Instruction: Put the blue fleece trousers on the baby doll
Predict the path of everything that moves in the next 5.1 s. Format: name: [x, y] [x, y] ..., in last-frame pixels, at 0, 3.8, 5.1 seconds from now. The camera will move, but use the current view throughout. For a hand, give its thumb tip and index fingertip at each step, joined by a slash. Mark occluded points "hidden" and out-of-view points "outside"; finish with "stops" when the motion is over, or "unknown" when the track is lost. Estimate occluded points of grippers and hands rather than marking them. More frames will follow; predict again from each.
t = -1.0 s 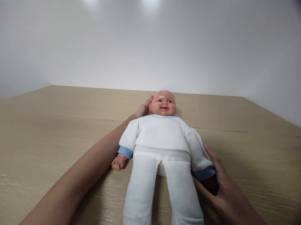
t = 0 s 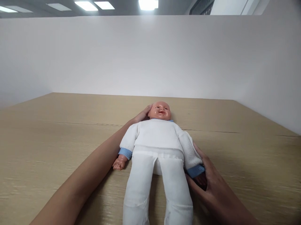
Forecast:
baby doll in white outfit: [158, 149] [159, 164] [159, 164]
left hand: [152, 104]/[162, 111] outside unknown
right hand: [184, 174]/[192, 145] outside unknown

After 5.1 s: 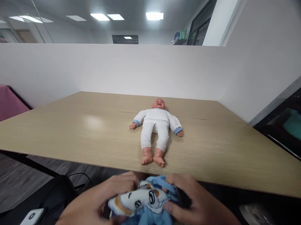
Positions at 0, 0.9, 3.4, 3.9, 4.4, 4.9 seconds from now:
blue fleece trousers: [147, 201] [155, 121] [167, 105] [164, 124] [155, 146] [156, 136]
right hand: [165, 210]/[159, 192] [166, 123]/[158, 110] [172, 103]/[165, 104] [162, 121]/[157, 113] [156, 142]/[156, 138] [157, 132]/[158, 130]

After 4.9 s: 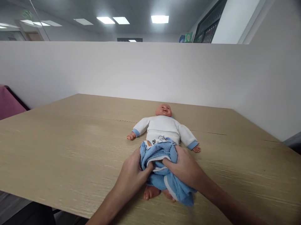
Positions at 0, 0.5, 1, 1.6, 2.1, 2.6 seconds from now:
blue fleece trousers: [164, 166] [160, 190] [159, 191] [165, 171] [172, 177] [180, 180]
left hand: [152, 160]/[152, 157] [146, 190]/[148, 183] [148, 193]/[147, 176] [147, 164]/[149, 151] [147, 168]/[147, 147] [174, 162]/[170, 154]
right hand: [165, 158]/[165, 155] [162, 181]/[157, 171] [162, 187]/[156, 172] [165, 174]/[159, 154] [181, 168]/[172, 150] [190, 161]/[177, 149]

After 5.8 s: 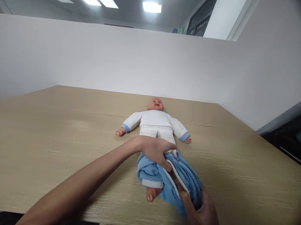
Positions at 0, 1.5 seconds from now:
blue fleece trousers: [169, 178] [171, 161]
left hand: [170, 173]/[173, 159] [168, 166]/[171, 152]
right hand: [181, 184]/[183, 173] [184, 164]/[181, 158]

